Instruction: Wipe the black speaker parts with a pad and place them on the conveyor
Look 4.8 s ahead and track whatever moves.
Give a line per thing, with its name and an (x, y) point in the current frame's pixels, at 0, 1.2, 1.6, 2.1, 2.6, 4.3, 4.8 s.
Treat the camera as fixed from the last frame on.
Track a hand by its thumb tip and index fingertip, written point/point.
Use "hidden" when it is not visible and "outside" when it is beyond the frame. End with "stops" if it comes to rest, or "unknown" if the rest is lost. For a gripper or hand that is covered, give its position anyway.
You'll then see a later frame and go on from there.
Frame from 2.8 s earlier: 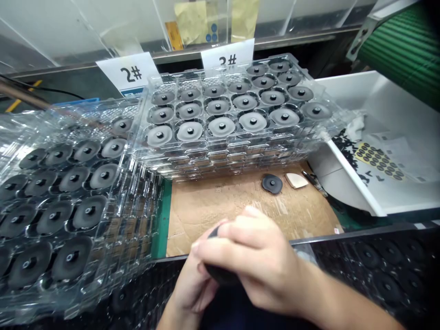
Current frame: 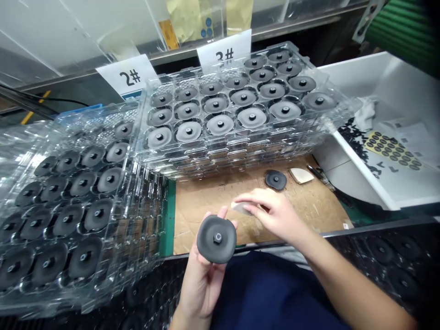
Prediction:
black speaker part: (217, 239) hidden (232, 242) (205, 243) (221, 253) outside hidden
white triangular wiping pad: (241, 208) (229, 225) (229, 215) (236, 212) stops
black speaker part: hidden hidden hidden hidden hidden (436, 22) (355, 122)
right hand: (244, 214)/(231, 214) (253, 236)/(233, 236) (241, 217)/(225, 216) (245, 216)/(233, 212) (235, 250)/(226, 241) outside outside

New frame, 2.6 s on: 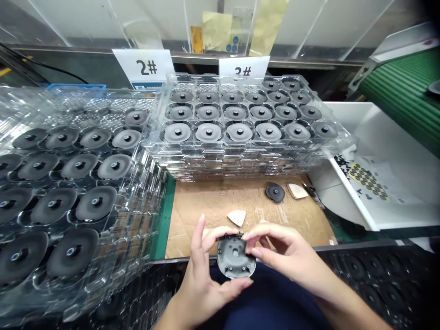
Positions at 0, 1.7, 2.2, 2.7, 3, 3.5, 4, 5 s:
black speaker part: (236, 256) outside hidden hidden hidden hidden hidden hidden
black speaker part: hidden (410, 90) (350, 152) (292, 212) (251, 248) (236, 253) (244, 257) (227, 237)
right hand: (251, 254)/(242, 244) outside outside (302, 226)/(328, 172) (250, 266)/(264, 217) (257, 247)/(250, 215) (255, 235)/(243, 229) (246, 217)/(241, 207)

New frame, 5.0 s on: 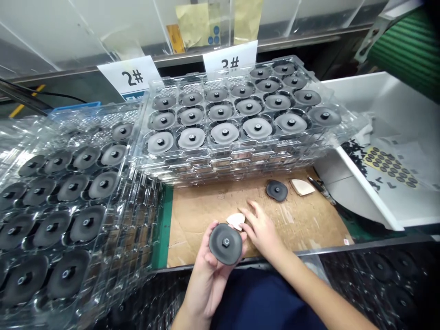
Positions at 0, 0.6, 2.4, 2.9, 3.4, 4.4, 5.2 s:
white triangular wiping pad: (236, 221) (233, 219) hidden hidden hidden (220, 234) (259, 249)
black speaker part: (225, 244) (226, 231) (238, 264) (245, 284) (248, 287) (222, 256) (229, 263)
left hand: (207, 252)/(216, 225) (216, 237)/(218, 214) (229, 268)/(243, 234) (233, 259)/(264, 271) (225, 260)/(255, 264) (230, 259)/(227, 224) (209, 269)/(228, 235)
right hand: (245, 221)/(240, 211) (244, 227)/(231, 217) (254, 244)/(245, 241) (249, 287)/(233, 284) (253, 280)/(236, 281) (241, 258)/(221, 243) (264, 241)/(254, 235)

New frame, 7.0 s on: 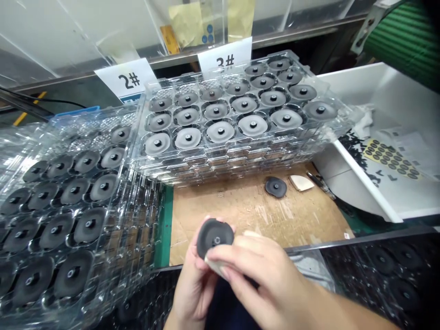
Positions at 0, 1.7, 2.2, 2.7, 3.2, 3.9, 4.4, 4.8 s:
white triangular wiping pad: (217, 267) (205, 273) (245, 279) (263, 235) (207, 266) (254, 228) (257, 240) (271, 237)
black speaker part: (215, 240) hidden (214, 249) (222, 244) (220, 247) (226, 260) (233, 266) (233, 262)
left hand: (210, 252)/(212, 219) (236, 263)/(236, 232) (210, 263)/(209, 222) (217, 251)/(213, 218) (224, 254)/(219, 224) (213, 264)/(229, 232) (207, 272)/(235, 238) (215, 273)/(231, 234)
right hand: (222, 261)/(203, 253) (237, 278)/(219, 280) (251, 268)/(232, 263) (260, 240)/(248, 221) (231, 274)/(210, 263) (257, 225)/(246, 219) (257, 238)/(247, 231) (270, 245)/(255, 230)

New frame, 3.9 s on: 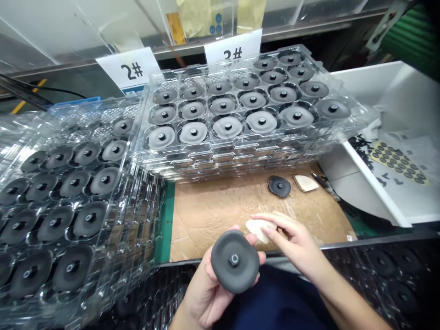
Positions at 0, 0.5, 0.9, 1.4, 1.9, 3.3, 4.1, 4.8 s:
white triangular wiping pad: (260, 229) (262, 241) (281, 240) (247, 250) (256, 231) hidden (235, 254) (239, 277)
black speaker part: (234, 261) (241, 268) (240, 263) (238, 255) (233, 243) (247, 271) (248, 252) (228, 256)
left hand: (221, 265)/(237, 232) (215, 274)/(242, 239) (222, 275)/(237, 235) (221, 264)/(226, 228) (217, 252)/(222, 221) (233, 251)/(248, 231) (238, 255)/(251, 230) (206, 269)/(222, 228)
right hand: (263, 226)/(252, 219) (262, 239)/(252, 232) (279, 248)/(264, 232) (264, 259)/(238, 257) (261, 225)/(252, 221) (247, 257)/(225, 260) (266, 269)/(239, 265) (256, 235)/(247, 235)

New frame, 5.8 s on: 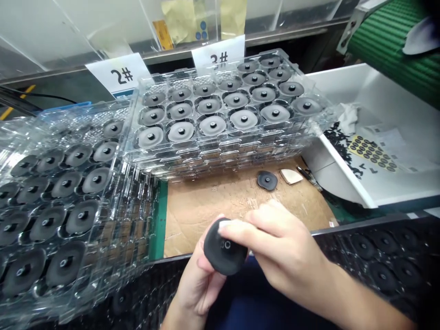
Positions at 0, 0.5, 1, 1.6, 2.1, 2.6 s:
white triangular wiping pad: (224, 226) (236, 223) (244, 220) (207, 260) (227, 224) hidden
black speaker part: (225, 246) (212, 247) (198, 234) (207, 234) (221, 243) (220, 242)
left hand: (208, 253)/(219, 218) (189, 258)/(205, 223) (190, 246)/(187, 216) (204, 245)/(201, 217) (209, 248)/(206, 219) (203, 246)/(219, 219)
right hand: (248, 237)/(226, 238) (244, 232)/(235, 230) (247, 224)/(235, 220) (212, 258)/(195, 250) (238, 240)/(219, 234) (224, 215)/(208, 218)

